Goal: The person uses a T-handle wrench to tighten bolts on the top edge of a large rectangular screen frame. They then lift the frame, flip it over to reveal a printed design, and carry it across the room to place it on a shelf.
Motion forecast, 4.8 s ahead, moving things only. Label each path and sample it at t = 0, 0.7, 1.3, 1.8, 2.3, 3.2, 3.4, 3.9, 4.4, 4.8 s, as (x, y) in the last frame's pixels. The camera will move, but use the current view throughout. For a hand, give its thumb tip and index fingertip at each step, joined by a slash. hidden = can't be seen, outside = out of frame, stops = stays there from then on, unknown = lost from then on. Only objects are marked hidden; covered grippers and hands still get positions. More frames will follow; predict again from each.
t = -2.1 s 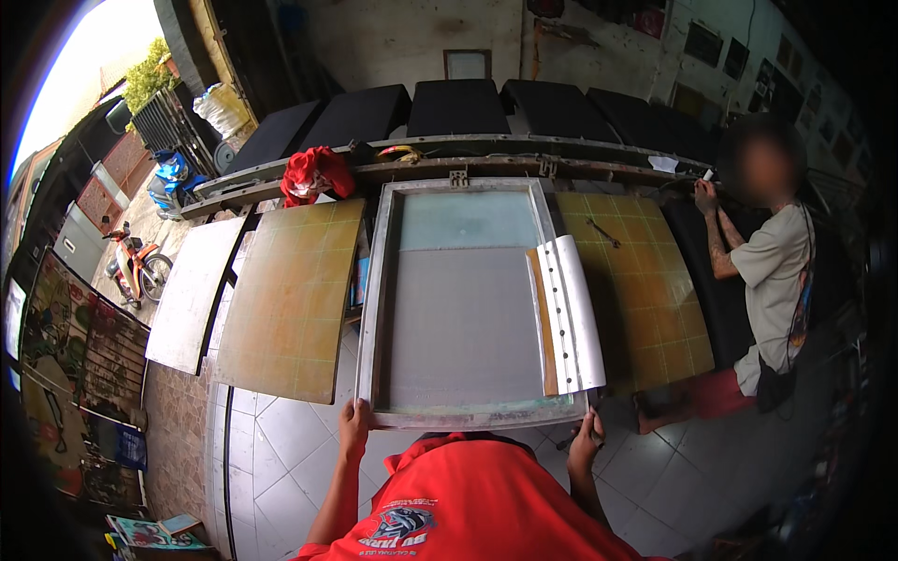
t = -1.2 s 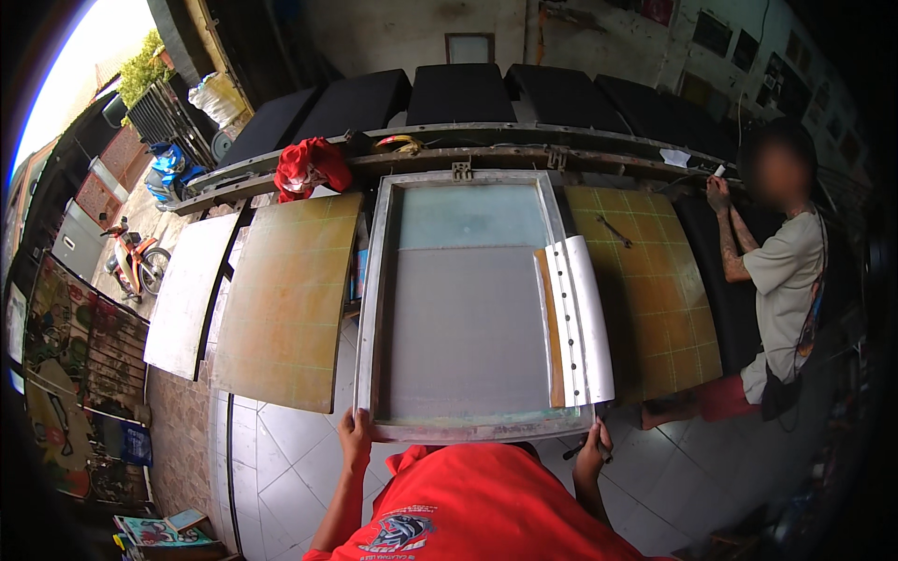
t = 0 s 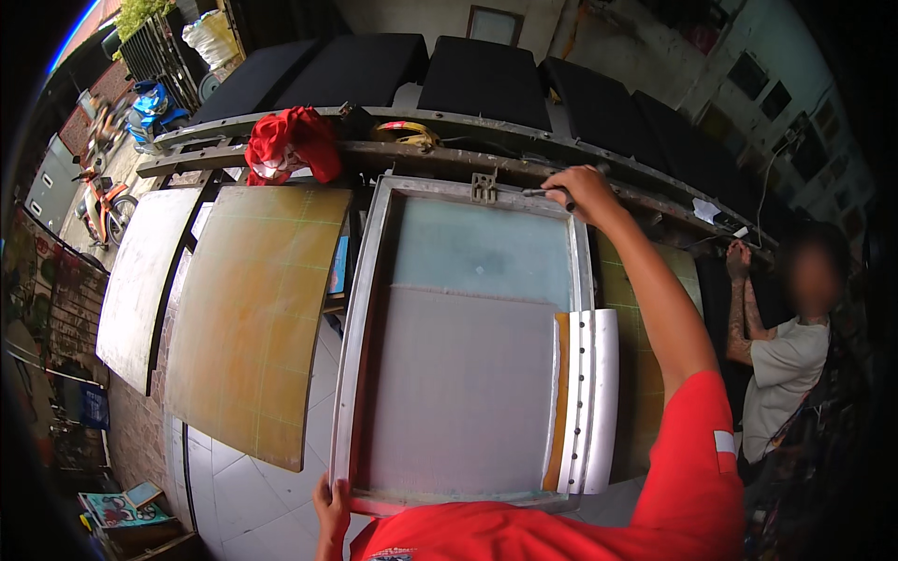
three-way socket wrench: (564, 192) (504, 154) (502, 146) (493, 154) (492, 164) (488, 156) (491, 156) (512, 154) stops
right hand: (549, 196)/(548, 187) (503, 176)/(500, 176) (495, 169)/(495, 169) (490, 169)/(491, 164) (487, 173)/(491, 165) (485, 170)/(495, 159) (487, 170)/(496, 159) (503, 174)/(508, 171) stops

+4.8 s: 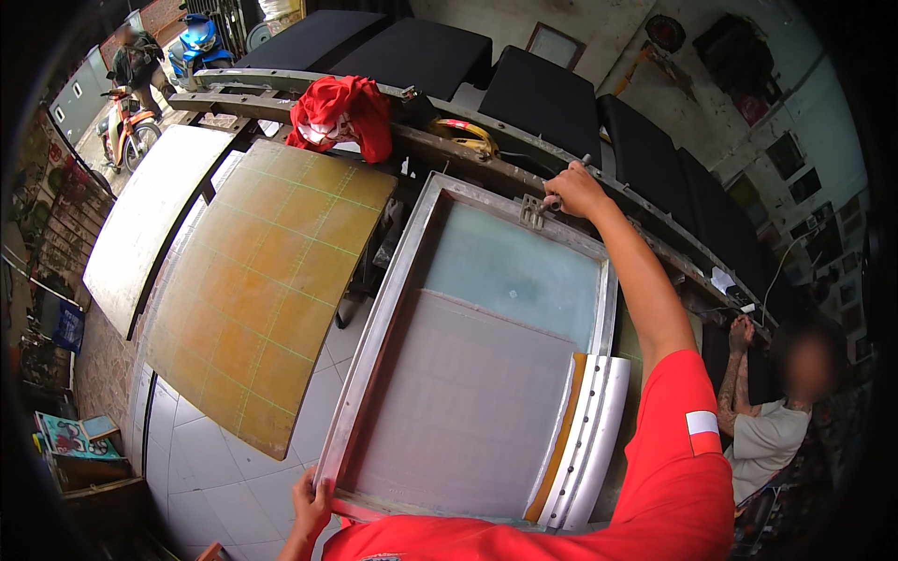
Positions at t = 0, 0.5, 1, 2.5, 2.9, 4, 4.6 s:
aluminium screen printing frame: (483, 345) (483, 345) (484, 344) (493, 349) (487, 372) (487, 375) (485, 380)
three-way socket wrench: (565, 187) (559, 185) (557, 184) (242, 321) (215, 323) stops
left hand: (323, 477)/(328, 471) (322, 481)/(326, 470) (322, 480)/(327, 472) (342, 451)/(343, 441) (344, 454)/(342, 449) (322, 450)/(319, 449) (323, 444)/(322, 438)
right hand: (553, 201)/(556, 200) (540, 198)/(549, 199) (537, 199)/(547, 197) (247, 329)/(242, 314) (363, 498)/(365, 483) (552, 514)/(548, 500) (580, 519)/(579, 504)

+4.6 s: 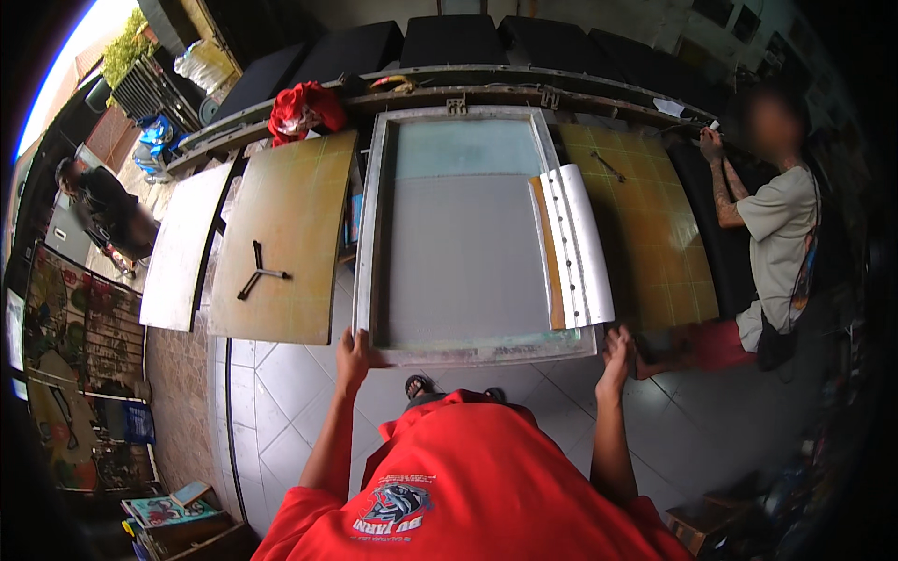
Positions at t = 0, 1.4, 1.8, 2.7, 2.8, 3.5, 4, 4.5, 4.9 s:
metal squeegee with amber blade: (571, 247) (472, 137) (453, 155) (462, 164) (463, 166) (464, 174) (473, 172) (461, 190) (454, 205)
left hand: (361, 329)/(362, 332) (341, 304)/(313, 272) (393, 162)/(401, 138) (393, 171)/(397, 156) (394, 171)/(399, 156) (393, 180)/(397, 171) (405, 177)/(409, 166) (390, 197)/(399, 183) (395, 221)/(400, 205)
right hand: (623, 337)/(619, 327) (543, 163)/(544, 139) (512, 155)/(503, 137) (520, 166)/(520, 150) (522, 170)/(523, 153) (528, 176)/(526, 159) (535, 175)/(534, 159) (538, 200)/(531, 178) (533, 202)/(522, 182)

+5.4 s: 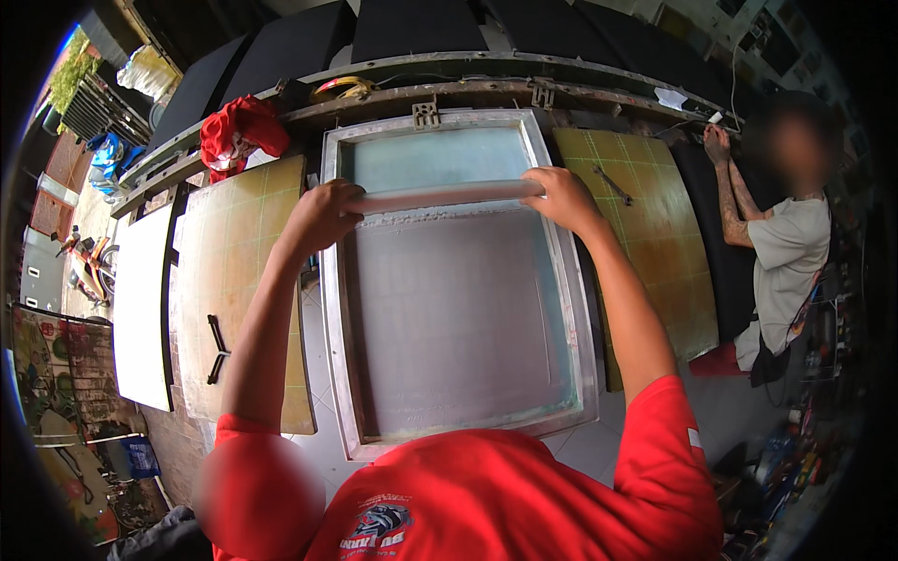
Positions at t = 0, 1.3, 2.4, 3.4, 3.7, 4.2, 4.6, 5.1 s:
metal squeegee with amber blade: (443, 198) (450, 218) (456, 313) (466, 400) (468, 421) (471, 395) (470, 439) (471, 428)
left hand: (356, 218)/(360, 196) (369, 242)/(372, 220) (370, 339)/(376, 314) (376, 421)/(379, 407) (385, 440)/(390, 421) (376, 418)/(380, 394) (386, 461)/(390, 441) (387, 454)/(389, 432)
right hand: (527, 202)/(525, 180) (529, 221)/(526, 201) (546, 313)/(538, 287) (555, 391)/(554, 375) (562, 410)/(553, 390) (563, 393)/(559, 371) (566, 432)/(557, 413) (564, 421)/(557, 404)

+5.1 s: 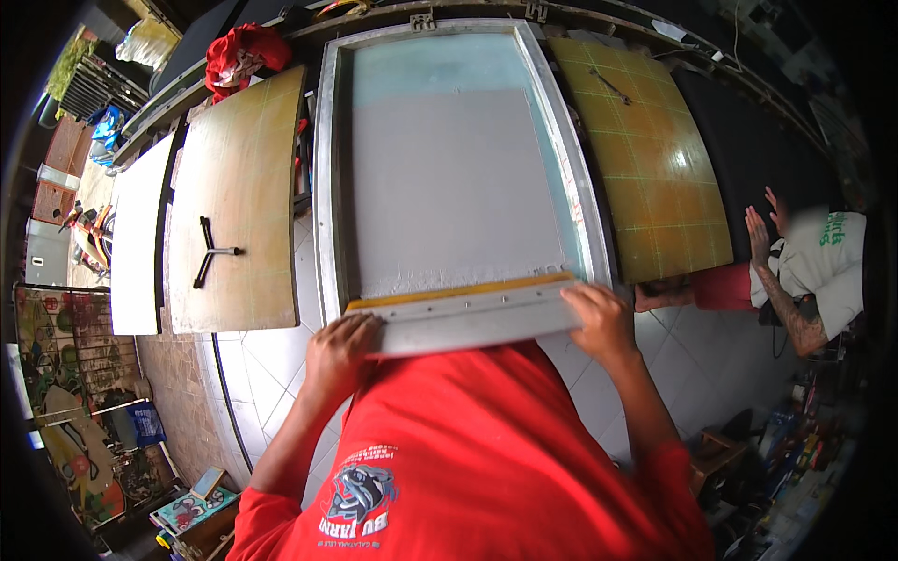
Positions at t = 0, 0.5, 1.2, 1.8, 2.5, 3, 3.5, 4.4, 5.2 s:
aluminium screen printing frame: (449, 165) (449, 165) (449, 165) (449, 165) (449, 165) (449, 165) (449, 165) (453, 157) (538, 196)
metal squeegee with amber blade: (470, 314) (456, 220) (470, 267) (475, 348) (470, 328) (447, 142) (464, 220) (476, 297) (530, 397)
left hand: (374, 351)/(377, 320) (366, 239)/(368, 208) (357, 290)/(362, 262) (373, 362)/(382, 339) (375, 348)/(380, 321) (358, 167)/(359, 143) (357, 244)/(354, 221) (332, 292)/(327, 295) (354, 369)/(361, 373)
right hand: (576, 315)/(566, 291) (560, 211)/(541, 182) (584, 261)/(577, 230) (582, 331)/(570, 313) (578, 314)/(567, 294) (532, 137)/(523, 114) (577, 219)/(570, 187) (609, 266)/(605, 266) (683, 374)/(671, 373)

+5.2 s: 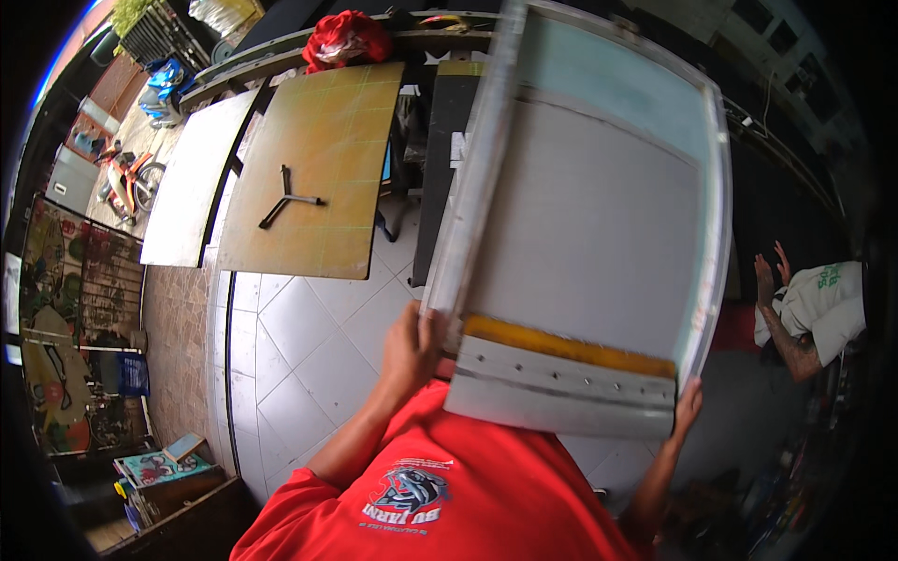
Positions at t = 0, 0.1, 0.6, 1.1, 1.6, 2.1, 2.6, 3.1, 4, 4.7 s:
aluminium screen printing frame: (589, 210) (619, 242) (621, 359) (554, 497) (507, 551) (506, 535) (505, 525) (515, 508) (533, 504) (645, 485)
metal squeegee with amber blade: (563, 381) (573, 408) (487, 468) (400, 503) (376, 509) (364, 481) hidden hidden (435, 479) (554, 496)
left hand: (430, 311)/(431, 320) (447, 331)/(446, 335) (421, 337)/(413, 330) (415, 395)/(419, 376) (449, 443)/(456, 426) (477, 422)/(475, 411) (484, 424)/(480, 417) (487, 418)/(486, 411) (481, 412)/(500, 398) (612, 419)/(601, 415)
right hand: (695, 380)/(682, 382) (694, 417)/(681, 418) (571, 552)/(568, 547) outside (391, 539)/(386, 535) (401, 461)/(394, 460) (425, 477)/(419, 476) (459, 479)/(453, 480) (422, 539)/(418, 535) outside

